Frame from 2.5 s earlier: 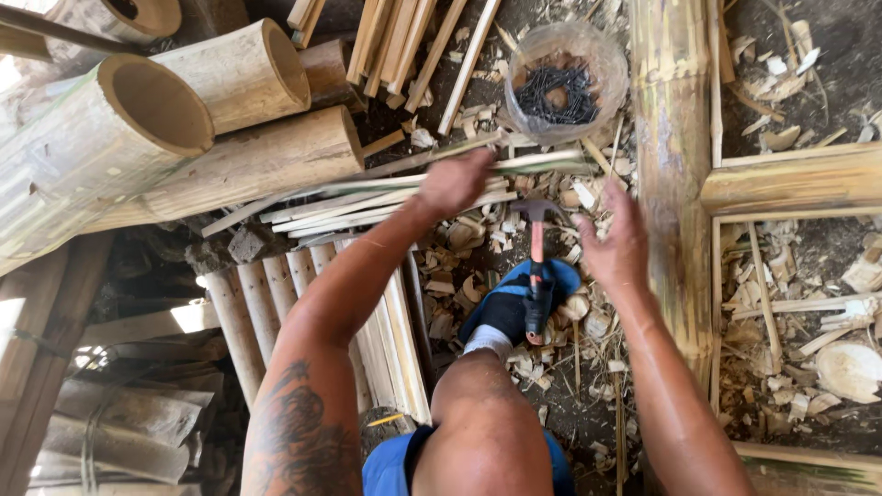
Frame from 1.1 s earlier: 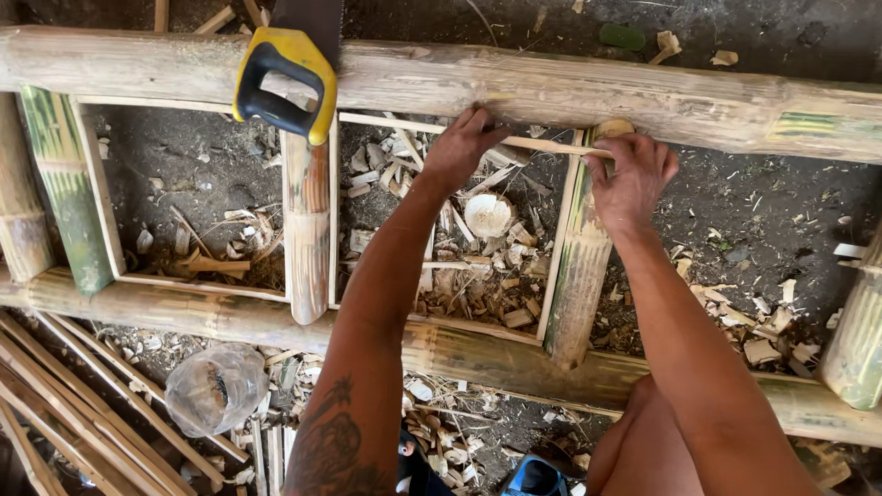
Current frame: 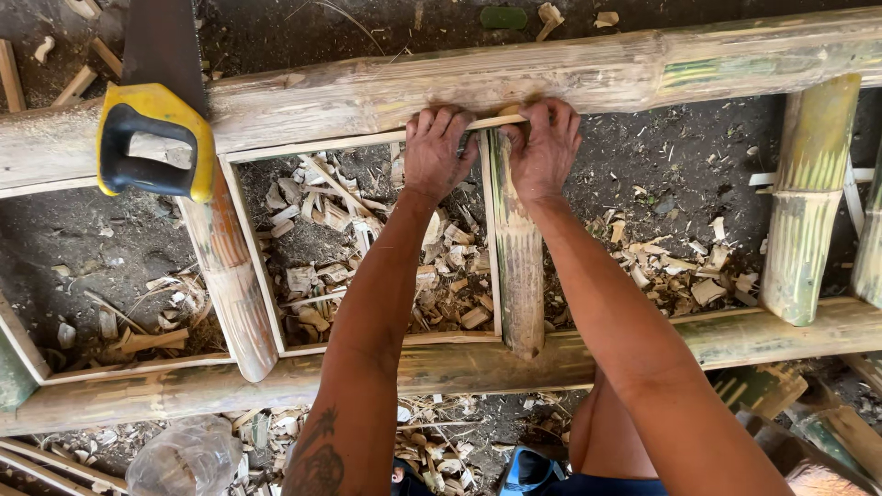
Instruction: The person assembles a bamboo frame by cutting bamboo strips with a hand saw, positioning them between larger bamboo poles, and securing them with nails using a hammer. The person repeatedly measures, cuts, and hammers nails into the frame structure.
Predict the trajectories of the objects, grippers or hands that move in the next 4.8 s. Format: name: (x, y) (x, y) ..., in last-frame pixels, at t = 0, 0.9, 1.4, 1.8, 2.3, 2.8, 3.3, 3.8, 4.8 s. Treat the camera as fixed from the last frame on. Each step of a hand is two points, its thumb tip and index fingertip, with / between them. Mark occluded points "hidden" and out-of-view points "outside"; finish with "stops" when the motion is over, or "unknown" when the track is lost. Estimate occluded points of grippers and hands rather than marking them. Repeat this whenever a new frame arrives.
hand saw with yellow handle: (158, 94) (158, 94) (158, 94) (171, 101) (272, 65) (342, 140) (393, 186) (359, 166) (371, 204)
thin green-backed bamboo strip: (393, 136) (387, 138) (383, 154) (281, 324) (223, 265) (217, 176) (209, 184) (215, 176) (209, 176)
left hand: (472, 139)/(469, 119) (477, 136)/(469, 116) (474, 148)/(463, 126) (336, 247)/(323, 238) (242, 184)/(230, 182) (252, 103)/(241, 100) (241, 107)/(231, 115) (236, 103)/(236, 115) (239, 100)/(242, 116)
right hand: (500, 121)/(520, 117) (501, 123)/(526, 114) (502, 136)/(525, 118) (217, 211)/(189, 148) (249, 181)/(238, 150) (368, 218)/(365, 209) (406, 240)/(403, 232) (377, 231)/(370, 224) (378, 264)/(373, 244)

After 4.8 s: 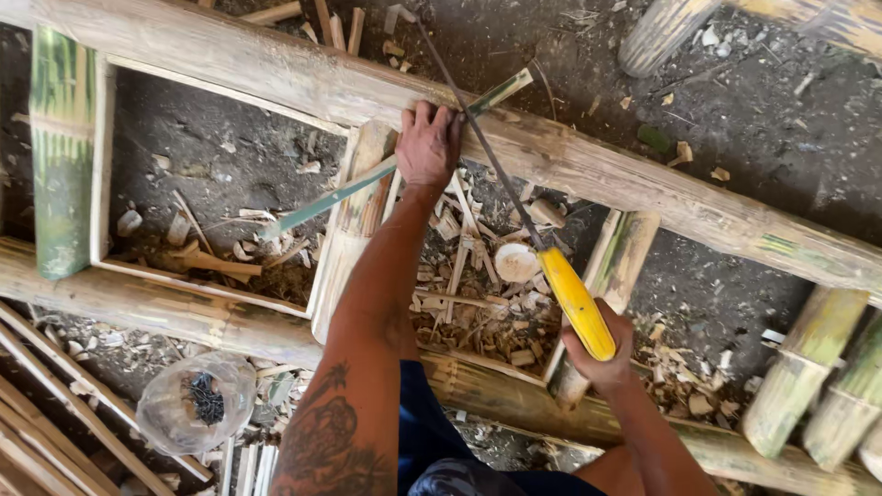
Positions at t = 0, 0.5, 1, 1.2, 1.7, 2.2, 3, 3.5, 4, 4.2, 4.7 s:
hand saw with yellow handle: (540, 248) (554, 273) (547, 272) (488, 153) (540, 249) (531, 209) (509, 226) (491, 200) (466, 155) (502, 174) (527, 220)
thin green-backed bamboo strip: (397, 160) (406, 167) (404, 167) (400, 168) (404, 168) (358, 164) (365, 179) (365, 180) (365, 188) (360, 177) (216, 85)
left hand: (464, 117)/(450, 127) (469, 124)/(455, 133) (468, 125)/(457, 128) (464, 125)/(454, 127) (456, 121)/(446, 125) (435, 140)/(427, 123) (437, 122)/(427, 124) (444, 123)/(433, 135) (440, 127)/(430, 135) (438, 135)/(424, 126) (175, 14)/(126, 14)
right hand: (556, 305)/(559, 288) (567, 325)/(567, 308) (561, 322)/(562, 316) (516, 233)/(520, 229) (559, 305)/(563, 298) (556, 284)/(557, 273) (530, 297)/(535, 293) (517, 279)/(519, 273) (497, 232)/(498, 224) (529, 252)/(530, 242) (543, 307)/(552, 309)

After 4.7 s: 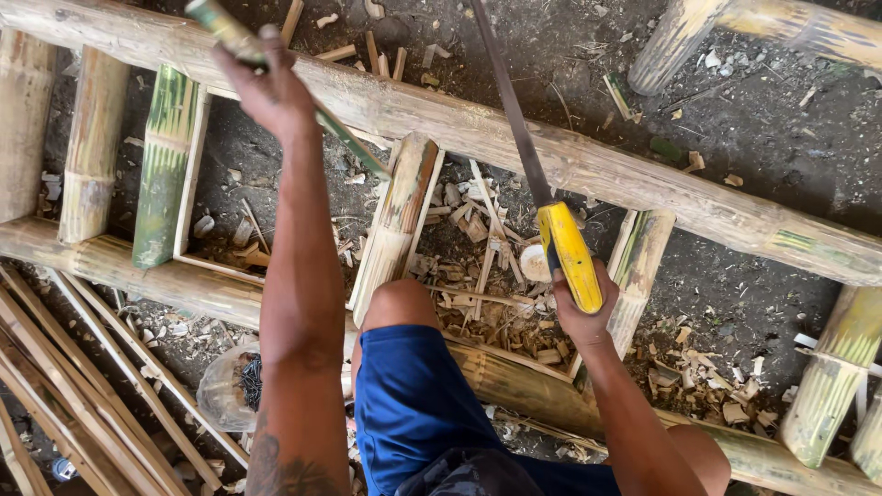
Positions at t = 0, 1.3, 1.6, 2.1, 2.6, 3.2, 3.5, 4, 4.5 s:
hand saw with yellow handle: (546, 204) (548, 243) (508, 176) (486, 126) (514, 170) (514, 200) (528, 245) (527, 229) (507, 156)
thin green-backed bamboo strip: (289, 90) (413, 171) (414, 174) (404, 183) (418, 172) (464, 126) (462, 130) (462, 128) (469, 132)
left hand: (267, 33)/(229, 37) (475, 123)/(470, 128) (472, 124)/(467, 130) (470, 125)/(466, 129) (423, 178)/(417, 169) (461, 125)/(450, 133) (457, 126)/(445, 136) (456, 127)/(442, 132) (458, 127)/(442, 129)
right hand: (562, 275)/(570, 275) (564, 306)/(566, 298) (530, 244)/(532, 240) (514, 203)/(516, 198) (534, 237)/(538, 233) (533, 263)/(534, 260) (544, 283)/(547, 270) (546, 290)/(549, 281) (530, 211)/(534, 199)

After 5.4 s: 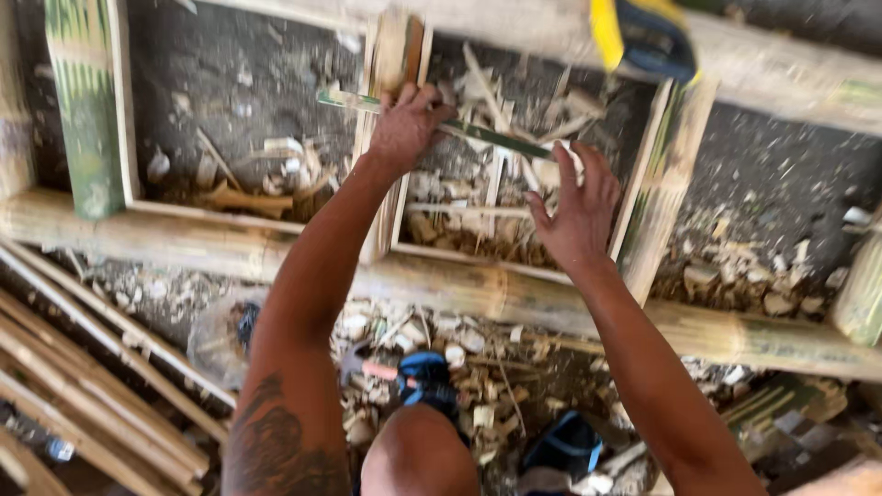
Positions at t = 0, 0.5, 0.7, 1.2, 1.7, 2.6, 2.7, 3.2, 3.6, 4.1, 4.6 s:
claw hammer: (379, 371) (379, 371) (379, 371) (376, 365) (400, 330) (390, 306) (383, 306) (330, 324) (329, 317) (327, 301) (416, 276)
thin green-backed bamboo strip: (448, 125) (417, 282) (398, 285) (404, 287) (404, 287) (391, 298) (388, 298) (356, 289) (353, 290) (354, 289) (364, 285)
left hand: (440, 140)/(447, 116) (409, 298)/(415, 275) (380, 305)/(379, 281) (253, 320)/(253, 312) (250, 318)/(253, 314) (309, 277)/(306, 272) (309, 277)/(306, 272) (312, 278)/(309, 271) (313, 278)/(307, 272) (316, 273)/(310, 267) (300, 272)/(304, 264)
right hand: (529, 194)/(555, 153) (492, 313)/(498, 293) (458, 338)/(463, 314) (401, 383)/(399, 365) (408, 368)/(417, 354) (397, 346)/(400, 318) (393, 346)/(392, 315) (356, 354)/(332, 337) (354, 354)/(320, 343) (356, 343)/(322, 319) (424, 309)/(433, 301)

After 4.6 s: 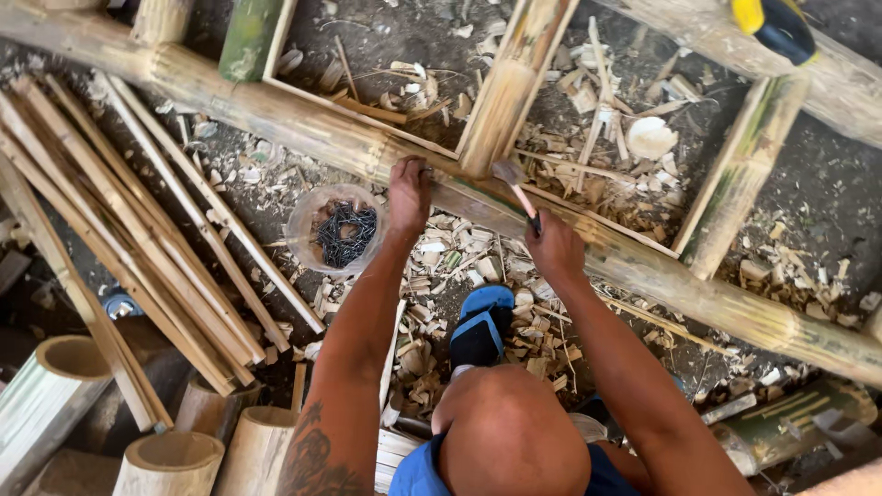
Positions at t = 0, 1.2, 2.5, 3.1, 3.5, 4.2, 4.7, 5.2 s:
claw hammer: (522, 198) (623, 232) (668, 281) (662, 270) (676, 276) (527, 246) (539, 237) (580, 237)
thin green-backed bamboo strip: (475, 194) (505, 199) (501, 203) (499, 202) (494, 200) (504, 200) stops
left hand: (422, 167)/(426, 161) (383, 192)/(392, 190) (585, 234)/(586, 230) (583, 235)/(585, 232) (580, 236)/(584, 233) (354, 201)/(353, 201) (347, 223)/(337, 211) (504, 190)/(513, 185)
right hand: (527, 227)/(537, 222) (600, 264)/(610, 251) (639, 303)/(648, 286) (636, 302)/(641, 292) (641, 297)/(653, 288) (535, 274)/(538, 265) (542, 267)/(546, 262) (573, 268)/(577, 260)

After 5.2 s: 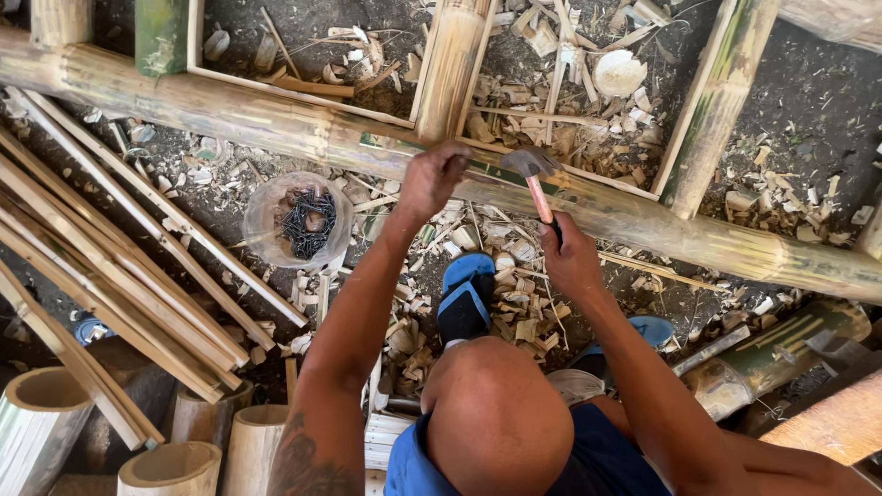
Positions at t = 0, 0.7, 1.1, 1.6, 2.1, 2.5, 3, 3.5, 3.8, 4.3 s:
hand saw with yellow handle: hidden hidden hidden hidden hidden hidden outside outside (804, 153) outside
claw hammer: (539, 197) (545, 184) (544, 175) (521, 188) (542, 171) (629, 125) (683, 59) (711, 154) (727, 210) outside
thin green-backed bamboo strip: (469, 165) (467, 163) (467, 163) (467, 163) (465, 163) (521, 174) (503, 155) (536, 127) (727, 56) outside
left hand: (459, 157)/(467, 150) (481, 164)/(484, 157) (484, 164)/(485, 158) (482, 169)/(482, 162) (479, 165)/(486, 157) (585, 99)/(587, 94) (532, 180)/(528, 160) (573, 144)/(575, 132) (682, 93)/(681, 68) outside
right hand: (540, 229)/(545, 220) (547, 223)/(552, 206) (544, 213)/(549, 196) (540, 221)/(544, 209) (546, 207)/(556, 195) (611, 163)/(620, 164) (664, 87)/(678, 87) (694, 74)/(700, 29) (751, 246)/(745, 223) outside

